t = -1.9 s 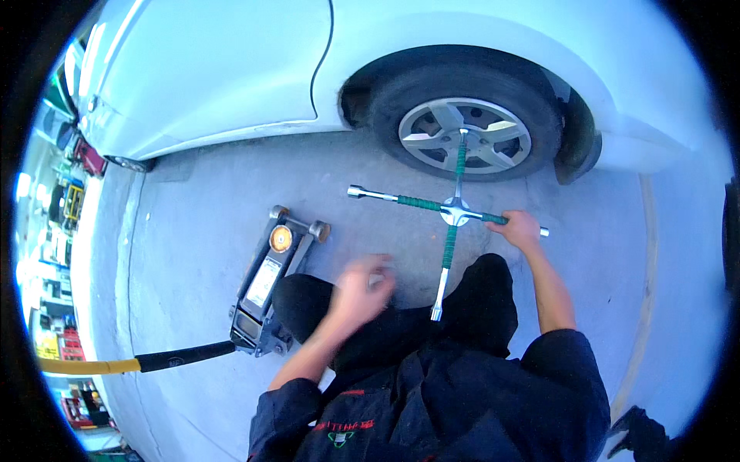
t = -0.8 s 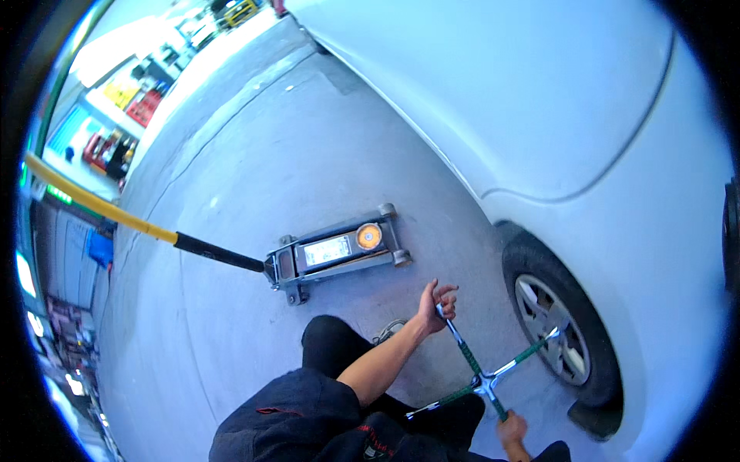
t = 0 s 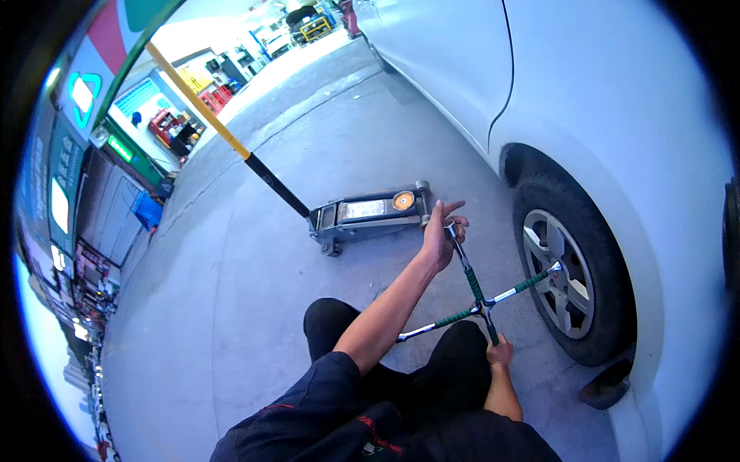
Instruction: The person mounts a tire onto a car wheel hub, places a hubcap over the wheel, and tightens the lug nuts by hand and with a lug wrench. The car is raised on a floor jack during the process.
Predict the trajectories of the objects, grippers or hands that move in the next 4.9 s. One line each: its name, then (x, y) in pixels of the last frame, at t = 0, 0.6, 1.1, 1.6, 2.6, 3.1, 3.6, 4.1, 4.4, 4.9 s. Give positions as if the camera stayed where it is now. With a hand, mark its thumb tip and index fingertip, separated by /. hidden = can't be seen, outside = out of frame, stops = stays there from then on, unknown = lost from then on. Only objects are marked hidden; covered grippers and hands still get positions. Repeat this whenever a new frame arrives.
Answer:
cross lug wrench with green grips: (482, 306) (487, 310) (488, 306) (486, 322) (479, 331) (475, 317) (473, 322) (483, 318) (478, 315) (485, 322)
left hand: (440, 207)/(465, 211) (469, 317)/(457, 321) (475, 313)/(462, 324) (474, 314)/(461, 332) (450, 244)/(460, 243) (440, 221)/(450, 225) (445, 230)/(454, 238) (470, 321)/(449, 333) stops
right hand: (491, 340)/(495, 339) (491, 341)/(493, 341) (500, 376)/(515, 368) (503, 384)/(508, 387) (494, 391)/(499, 393) (488, 374)/(493, 374) (490, 372)/(494, 370) (495, 377)/(499, 382) (484, 347)/(497, 354) (493, 384)/(497, 386)

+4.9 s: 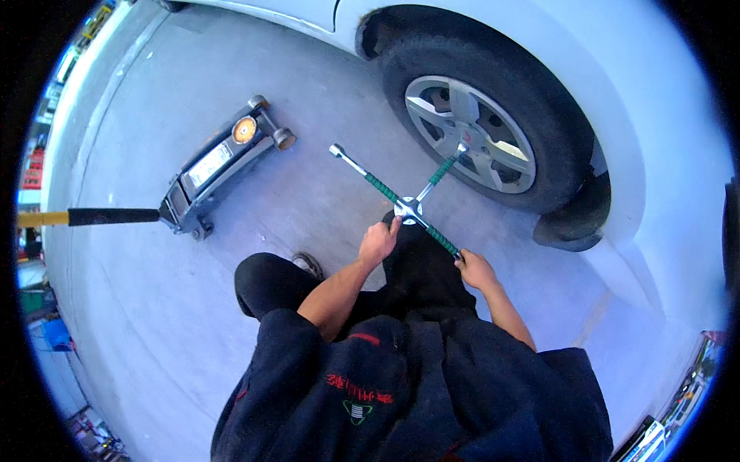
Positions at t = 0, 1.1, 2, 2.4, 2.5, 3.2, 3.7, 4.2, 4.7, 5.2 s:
cross lug wrench with green grips: (408, 210) (401, 209) (398, 220) (410, 215) (407, 215) (406, 219) (405, 250) (410, 258) (417, 257) (411, 265)
left hand: (399, 219)/(387, 237) (318, 132)/(334, 136) (397, 225)/(388, 233) (404, 219)/(400, 238) (403, 217)/(399, 235) (370, 199)/(382, 213) (322, 169)/(335, 177) (324, 180)/(338, 187) (333, 193)/(354, 195) (409, 263)/(401, 275)
right hand: (458, 259)/(462, 257) (434, 238)/(429, 229) (439, 252)/(435, 247) (454, 258)/(465, 252) (451, 260)/(462, 254) (463, 270)/(462, 265) (461, 290)/(459, 284) (454, 306)/(453, 305) (456, 290)/(452, 286) (461, 304)/(460, 298)

